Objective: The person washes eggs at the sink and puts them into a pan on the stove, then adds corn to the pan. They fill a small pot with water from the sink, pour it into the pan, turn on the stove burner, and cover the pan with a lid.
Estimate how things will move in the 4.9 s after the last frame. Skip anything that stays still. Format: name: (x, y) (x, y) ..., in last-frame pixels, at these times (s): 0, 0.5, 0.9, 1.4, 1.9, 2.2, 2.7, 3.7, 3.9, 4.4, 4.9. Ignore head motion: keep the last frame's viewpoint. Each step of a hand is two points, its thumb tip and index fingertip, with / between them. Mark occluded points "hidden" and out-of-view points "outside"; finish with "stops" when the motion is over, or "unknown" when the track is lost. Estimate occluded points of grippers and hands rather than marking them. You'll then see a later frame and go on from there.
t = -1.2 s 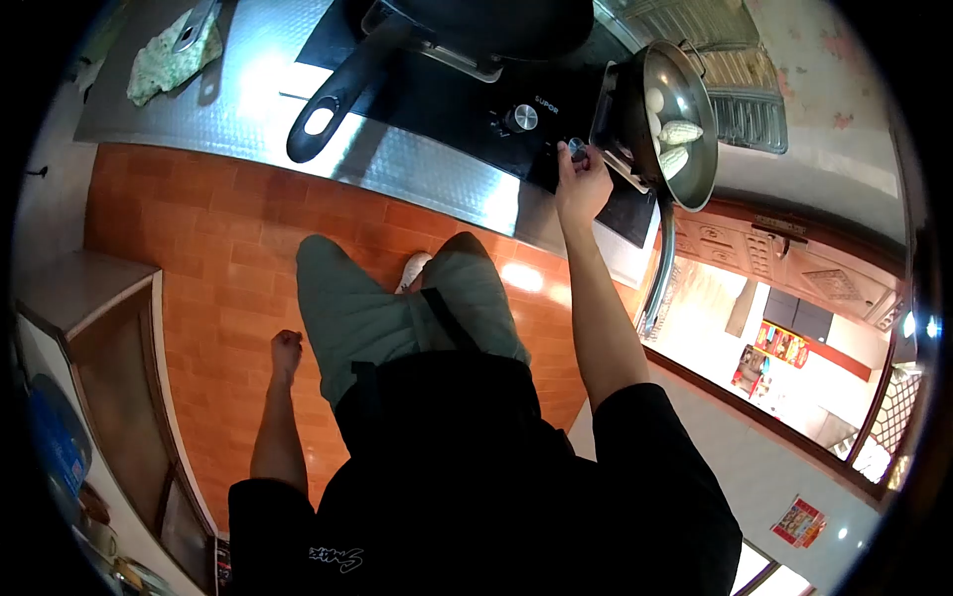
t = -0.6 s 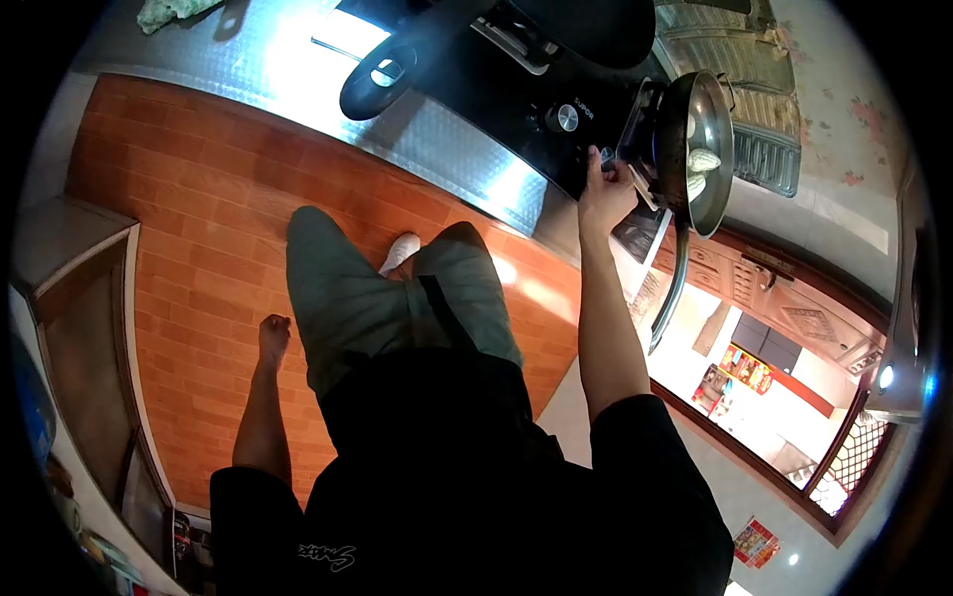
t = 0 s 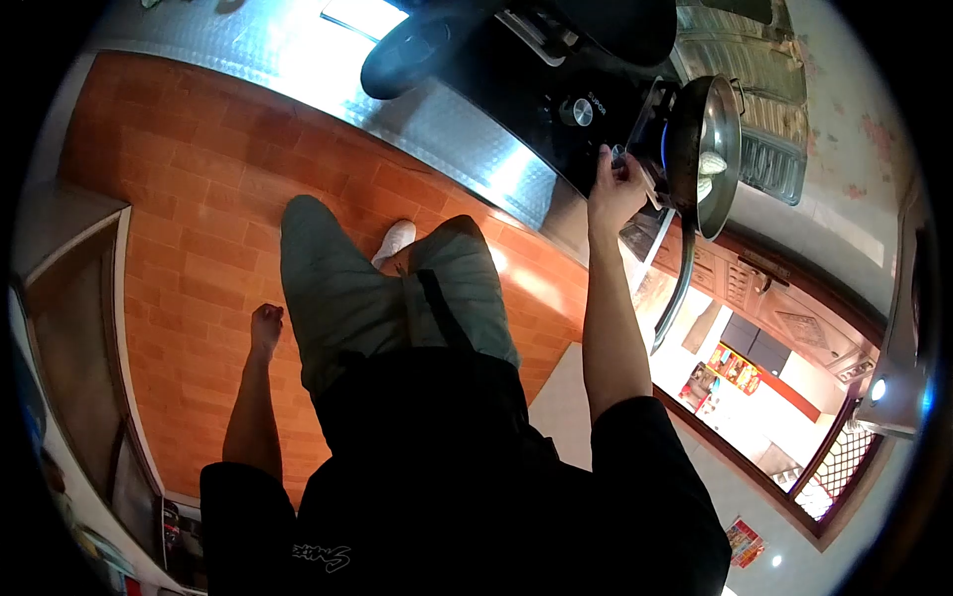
glass pan lid: hidden hidden hidden hidden hidden hidden hidden hidden hidden (779, 298) (754, 218)
left hand: (279, 303)/(281, 311) (279, 305)/(280, 313) (252, 336)/(254, 346) (240, 476)/(244, 479) (223, 482)/(232, 480) (125, 454)/(130, 461) (124, 428)/(138, 445) (100, 381)/(117, 394) (118, 397)/(126, 411) (232, 417)/(242, 429) (386, 439)/(387, 445)
right hand: (605, 144)/(618, 155) (606, 145)/(621, 156) (582, 245)/(583, 243) (429, 342)/(432, 321) (335, 337)/(337, 323) unknown

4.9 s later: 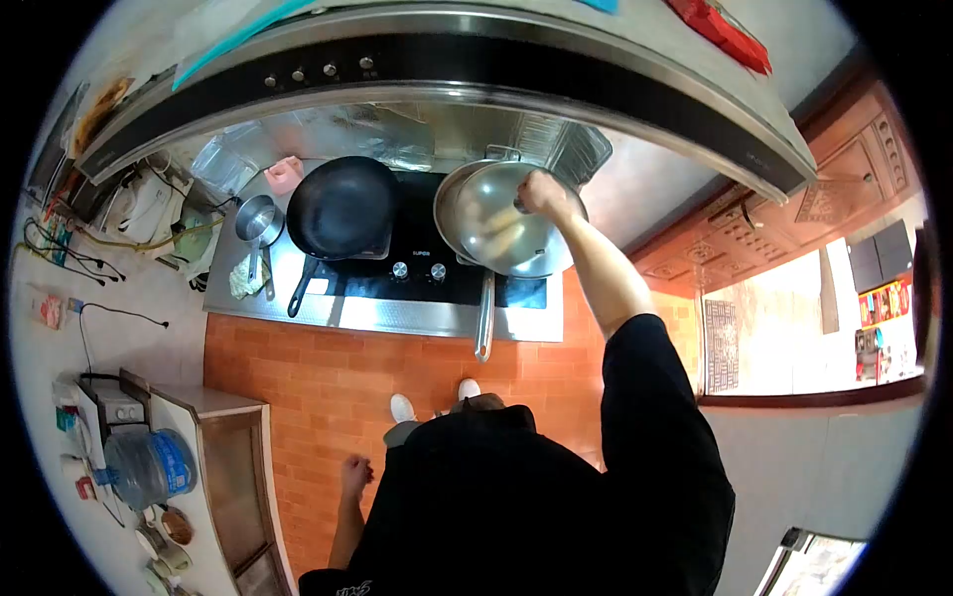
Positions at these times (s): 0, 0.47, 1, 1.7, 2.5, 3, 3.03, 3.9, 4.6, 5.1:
glass pan lid: (520, 219) (495, 212) stops
left hand: (366, 455)/(368, 459) (379, 489)/(382, 493) (367, 470)/(370, 474) (364, 447)/(366, 453) (352, 456)/(354, 462) (366, 458)/(368, 464) (367, 461)/(369, 467) (342, 536)/(344, 539) (357, 548)/(358, 548) (362, 545)/(366, 549)
right hand: (519, 187)/(526, 186) (494, 183)/(501, 184) (492, 181)/(497, 186) (490, 302)/(478, 315) (497, 299)/(490, 316) (518, 310)/(506, 327) (521, 314)/(509, 330) (481, 469)/(487, 468) (479, 472)/(486, 469) (468, 482)/(472, 472)

